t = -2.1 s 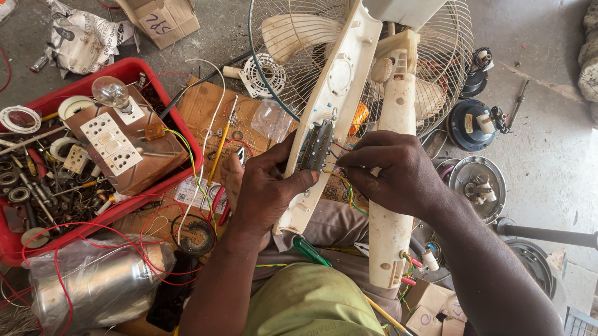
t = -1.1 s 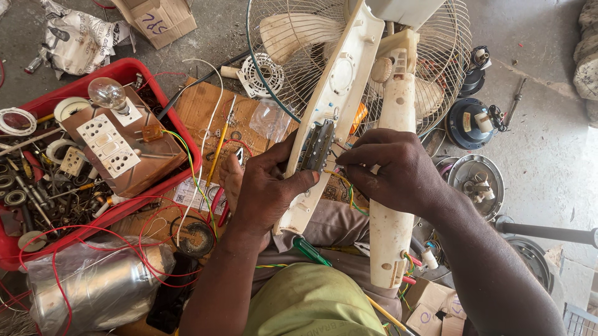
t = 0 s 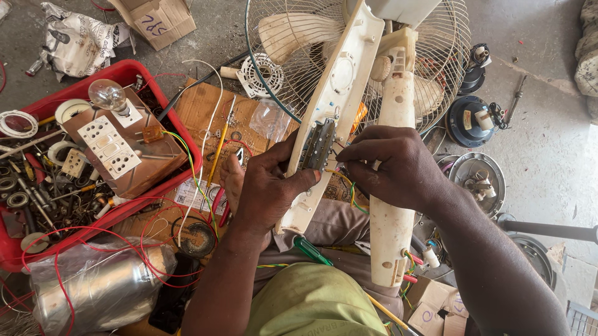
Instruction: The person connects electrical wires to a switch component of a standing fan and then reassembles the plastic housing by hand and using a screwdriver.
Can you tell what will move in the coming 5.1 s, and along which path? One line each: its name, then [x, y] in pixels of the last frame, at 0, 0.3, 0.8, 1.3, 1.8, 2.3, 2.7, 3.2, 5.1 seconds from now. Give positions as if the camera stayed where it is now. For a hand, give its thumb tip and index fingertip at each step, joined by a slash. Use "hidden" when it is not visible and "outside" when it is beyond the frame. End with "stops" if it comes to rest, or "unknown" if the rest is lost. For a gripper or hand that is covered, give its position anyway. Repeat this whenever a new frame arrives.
cream plastic housing cover with switch: [330, 118] [332, 118] [333, 118] [334, 119] [331, 133] [329, 142] [270, 109] [316, 137] [288, 198]
left hand: [317, 176]/[317, 138] [318, 176]/[318, 138] [320, 175]/[319, 135] [321, 174]/[323, 140] [322, 179]/[323, 159] [331, 171]/[327, 159] [267, 151]/[270, 138] [314, 175]/[310, 163] [307, 172]/[293, 142]
right hand: [350, 169]/[342, 158] [352, 169]/[344, 156] [353, 168]/[346, 155] [348, 165]/[342, 154] [348, 173]/[338, 164] [345, 163]/[340, 145] [297, 155]/[300, 133] [420, 169]/[426, 153] [385, 283]/[388, 273]

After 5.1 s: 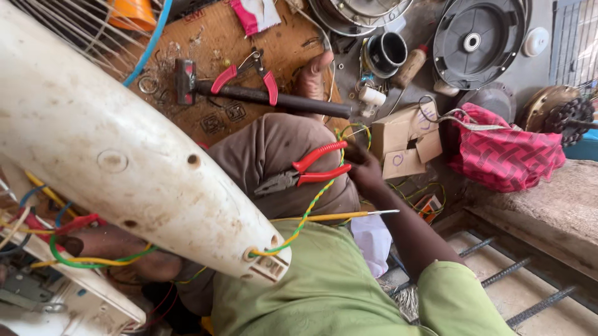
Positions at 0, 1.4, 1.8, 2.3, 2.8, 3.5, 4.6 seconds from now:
cream plastic housing cover with switch: [56, 294] [45, 221] [36, 216] [11, 193] [23, 200] [36, 189] [27, 161]
small yellow-handled screwdriver: hidden [419, 264] [295, 239] [302, 255] [311, 278] [98, 249] [142, 137]
left hand: [32, 248]/outside [59, 228]/[53, 206] [65, 233]/[53, 198] [71, 226]/[61, 190] [69, 231]/[69, 196] [81, 220]/[80, 186] [85, 203]/[89, 172]
right hand: [338, 158]/[338, 142] [401, 218]/[378, 213] [277, 240]/[272, 231] [255, 198]/[255, 179] [325, 294]/[304, 262] [124, 249]/[101, 238] [155, 131]/[144, 105]

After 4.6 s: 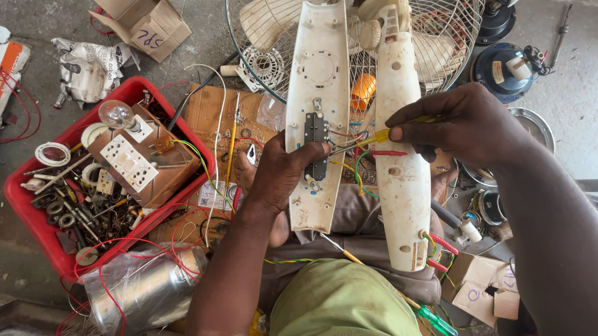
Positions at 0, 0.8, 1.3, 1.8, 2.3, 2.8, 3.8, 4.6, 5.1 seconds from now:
cream plastic housing cover with switch: [317, 114] [321, 112] [324, 110] [324, 111] [324, 112] [325, 117] [325, 110] [326, 102] [326, 101]
small yellow-handled screwdriver: [381, 136] [380, 147] [393, 146] [387, 150] [389, 154] [421, 136] [361, 159] [357, 153] [353, 157]
left hand: [323, 148]/[323, 139] [326, 146]/[326, 133] [327, 144]/[327, 132] [327, 145]/[328, 131] [328, 145]/[330, 133] [328, 139]/[331, 128] [323, 122]/[331, 120] [331, 118]/[331, 114] [331, 116]/[328, 110]
right hand: [399, 135]/[395, 124] [395, 150]/[394, 139] [414, 141]/[412, 140] [401, 151]/[403, 145] [410, 155]/[407, 154] [450, 132]/[436, 135] [366, 164]/[348, 144] [364, 159]/[349, 137] [361, 167]/[343, 142]

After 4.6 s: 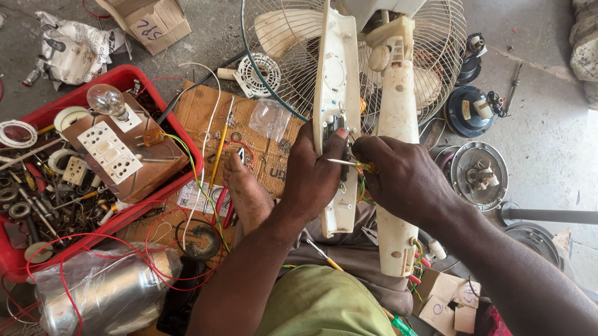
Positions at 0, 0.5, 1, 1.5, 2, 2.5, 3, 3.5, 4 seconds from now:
cream plastic housing cover with switch: [337, 117] [337, 116] [340, 115] [344, 107] [337, 87] [336, 90] [342, 89] [340, 86] [341, 92]
small yellow-handled screwdriver: [361, 165] [358, 169] [356, 159] [363, 155] [363, 121] [374, 135] [359, 138] [365, 124] [360, 156]
left hand: [342, 132]/[339, 128] [342, 129]/[337, 124] [344, 129]/[338, 123] [351, 124]/[342, 118] [346, 119]/[340, 110] [341, 115]/[338, 109] [346, 115]/[342, 108] [340, 114]/[338, 102] [342, 107]/[342, 101]
right hand: [366, 172]/[356, 150] [364, 179]/[350, 154] [364, 168]/[357, 152] [362, 159]/[368, 142] [353, 137]/[368, 140] [361, 152]/[367, 134] [358, 150]/[357, 141] [360, 139]/[358, 128] [365, 158]/[353, 131]

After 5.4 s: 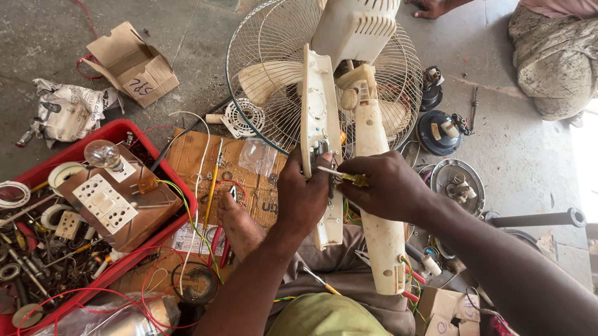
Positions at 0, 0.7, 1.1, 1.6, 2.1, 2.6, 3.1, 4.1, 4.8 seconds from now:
small yellow-handled screwdriver: [346, 176] [343, 181] [340, 158] [351, 176] [341, 151] [343, 184] [345, 180] [344, 181] [352, 173]
right hand: [346, 185]/[342, 175] [348, 188]/[344, 174] [339, 174]/[350, 169] [343, 183]/[340, 169] [337, 171]/[342, 174] [349, 184]/[336, 169] [347, 189]/[335, 170] [338, 179]/[340, 169] [342, 182]/[342, 168]

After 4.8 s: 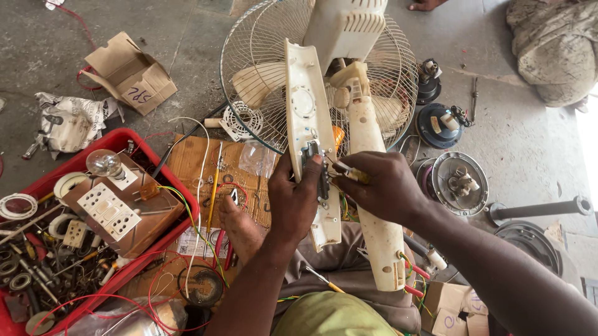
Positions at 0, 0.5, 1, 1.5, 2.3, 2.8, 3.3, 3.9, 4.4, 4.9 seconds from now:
cream plastic housing cover with switch: [312, 145] [315, 137] [298, 169] [300, 181] [263, 199] [144, 249] [195, 154] [245, 150] [263, 140] [311, 114]
cream standing fan with wire guard: [348, 88] [348, 88] [348, 88] [348, 88] [317, 63] [202, 94] [241, 97] [269, 123] [263, 123] [271, 112]
small yellow-handled screwdriver: [349, 170] [343, 161] [436, 128] hidden hidden hidden hidden hidden hidden hidden
left hand: [316, 157]/[316, 152] [321, 157]/[320, 147] [307, 178]/[304, 166] [321, 202]/[307, 185] [300, 221]/[277, 194] [239, 263]/[206, 229] [259, 197]/[227, 175] [293, 189]/[266, 178] [294, 180]/[262, 153] [329, 185]/[295, 144]
right hand: [339, 179]/[339, 165] [338, 176]/[338, 171] [420, 149]/[424, 138] [413, 158]/[405, 152] [330, 84]/[328, 77] [246, 104]/[227, 107] [275, 105]/[258, 108] [296, 128]/[277, 126] [293, 189]/[286, 184] [299, 128]/[321, 82]

